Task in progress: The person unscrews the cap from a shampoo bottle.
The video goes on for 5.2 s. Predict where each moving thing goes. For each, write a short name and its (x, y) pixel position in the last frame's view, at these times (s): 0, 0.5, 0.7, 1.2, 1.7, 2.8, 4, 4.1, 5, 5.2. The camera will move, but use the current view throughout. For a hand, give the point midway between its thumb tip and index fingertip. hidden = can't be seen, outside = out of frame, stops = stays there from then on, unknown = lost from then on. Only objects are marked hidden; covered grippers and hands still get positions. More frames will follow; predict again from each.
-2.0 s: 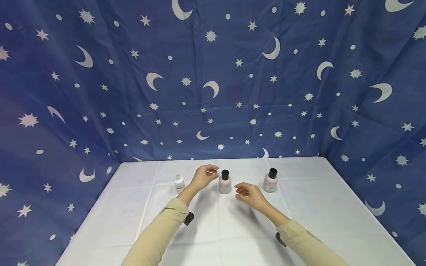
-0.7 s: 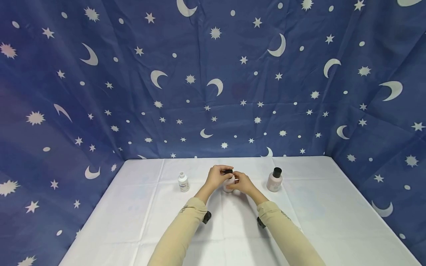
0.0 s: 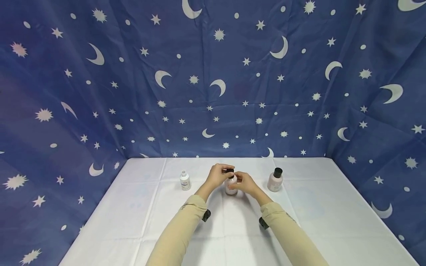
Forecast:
pale pink shampoo bottle: (231, 186) (234, 188) (234, 189) (234, 194) (233, 198) (228, 211) (231, 194) (232, 194) (231, 203) (230, 205)
black bottle cap: (230, 174) (232, 174) (232, 175) (230, 179) (227, 187) (224, 197) (226, 179) (227, 180) (226, 191) (225, 191)
left hand: (233, 170) (235, 172) (236, 173) (234, 176) (230, 185) (226, 196) (230, 177) (229, 178) (226, 188) (225, 187)
right hand: (229, 181) (230, 183) (232, 184) (231, 187) (230, 194) (225, 202) (227, 188) (228, 188) (227, 197) (226, 198)

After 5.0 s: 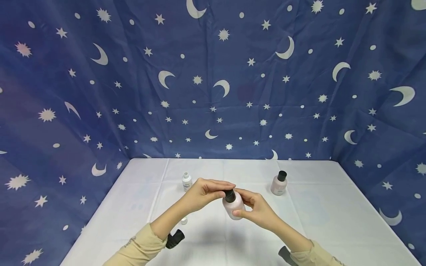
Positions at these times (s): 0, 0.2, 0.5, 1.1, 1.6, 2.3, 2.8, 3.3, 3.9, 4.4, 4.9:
left hand: (229, 191) (228, 190) (228, 192) (228, 191) (229, 181) (231, 189) (230, 188) (234, 185) (231, 184) (228, 188) (235, 189)

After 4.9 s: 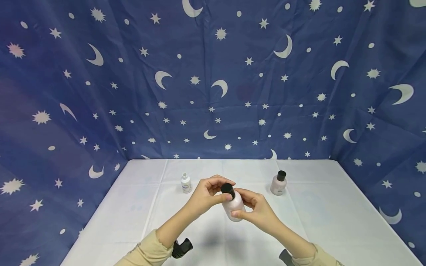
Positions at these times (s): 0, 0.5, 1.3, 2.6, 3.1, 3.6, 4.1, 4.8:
left hand: (234, 190) (229, 182) (228, 189) (229, 184) (229, 190) (232, 188) (225, 179) (228, 187)

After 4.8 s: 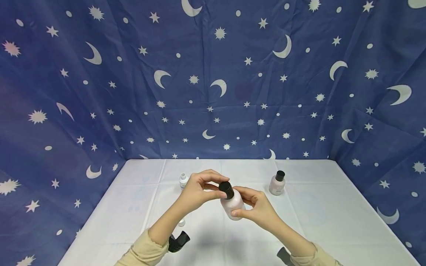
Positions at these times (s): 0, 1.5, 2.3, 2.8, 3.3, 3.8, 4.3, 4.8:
pale pink shampoo bottle: (233, 205) (232, 205) (232, 206) (234, 205) (235, 203) (237, 200) (240, 197) (241, 195)
black bottle cap: (226, 190) (226, 191) (225, 188) (222, 185) (214, 180) (211, 178) (207, 177) (209, 182)
left hand: (227, 188) (224, 185) (225, 187) (222, 185) (212, 182) (209, 181) (209, 177) (211, 184)
right hand: (229, 200) (229, 200) (229, 201) (230, 200) (233, 199) (235, 195) (238, 193) (238, 192)

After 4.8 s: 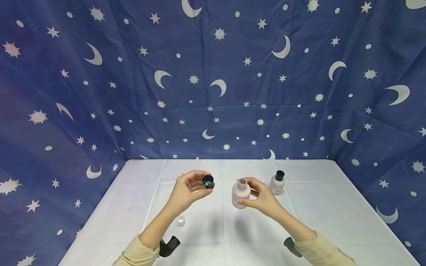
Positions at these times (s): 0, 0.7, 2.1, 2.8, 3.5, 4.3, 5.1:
pale pink shampoo bottle: (241, 194) (239, 192) (230, 182) stops
black bottle cap: (208, 182) (213, 194) (231, 210) (231, 214) stops
left hand: (211, 184) (215, 195) (233, 212) (231, 216) (232, 218) stops
right hand: (237, 192) (235, 188) (228, 178) (227, 179) (228, 178) (228, 178) (233, 180)

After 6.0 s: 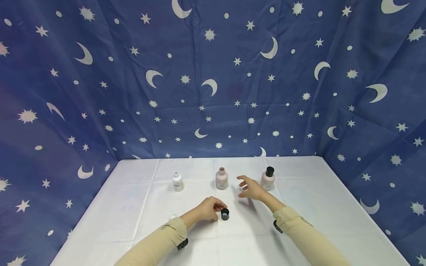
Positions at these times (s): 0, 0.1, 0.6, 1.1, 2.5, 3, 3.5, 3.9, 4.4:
left hand: (221, 215) (218, 213) (221, 199) (232, 191) (265, 166) (272, 167) stops
right hand: (237, 187) (238, 188) (247, 192) (255, 195) (278, 189) (273, 182) (268, 179) stops

